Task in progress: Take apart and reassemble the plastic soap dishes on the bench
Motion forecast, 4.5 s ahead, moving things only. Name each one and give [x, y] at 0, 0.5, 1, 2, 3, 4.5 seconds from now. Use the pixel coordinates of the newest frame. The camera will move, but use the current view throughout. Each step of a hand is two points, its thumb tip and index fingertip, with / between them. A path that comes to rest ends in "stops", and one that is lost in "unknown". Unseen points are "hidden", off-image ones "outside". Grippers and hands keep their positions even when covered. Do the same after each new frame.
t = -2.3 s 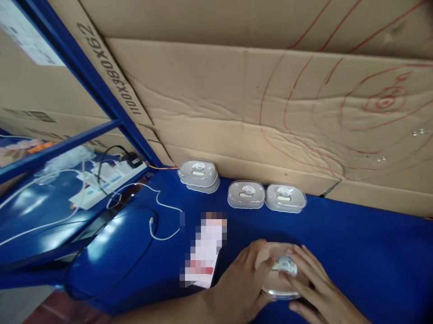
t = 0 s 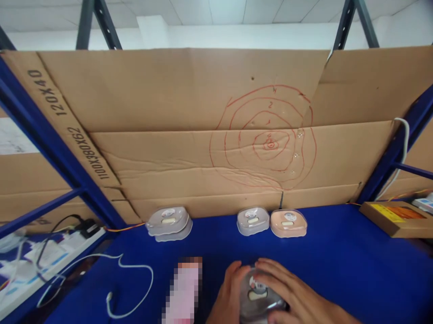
clear soap dish lid: [262, 292] [266, 261] [264, 251] [265, 247] [265, 247] [272, 249]
gray slotted soap dish insert: [261, 299] [264, 311] [260, 311] [265, 283] outside [252, 301]
white soap dish base: hidden hidden [261, 322] outside outside [252, 313]
left hand: outside/[249, 268] outside/[249, 282] outside/[245, 283] outside outside outside/[249, 290]
right hand: outside/[253, 281] [275, 279]/[264, 251] [275, 285]/[262, 257] [277, 319]/[261, 280] outside [282, 264]/[271, 246]

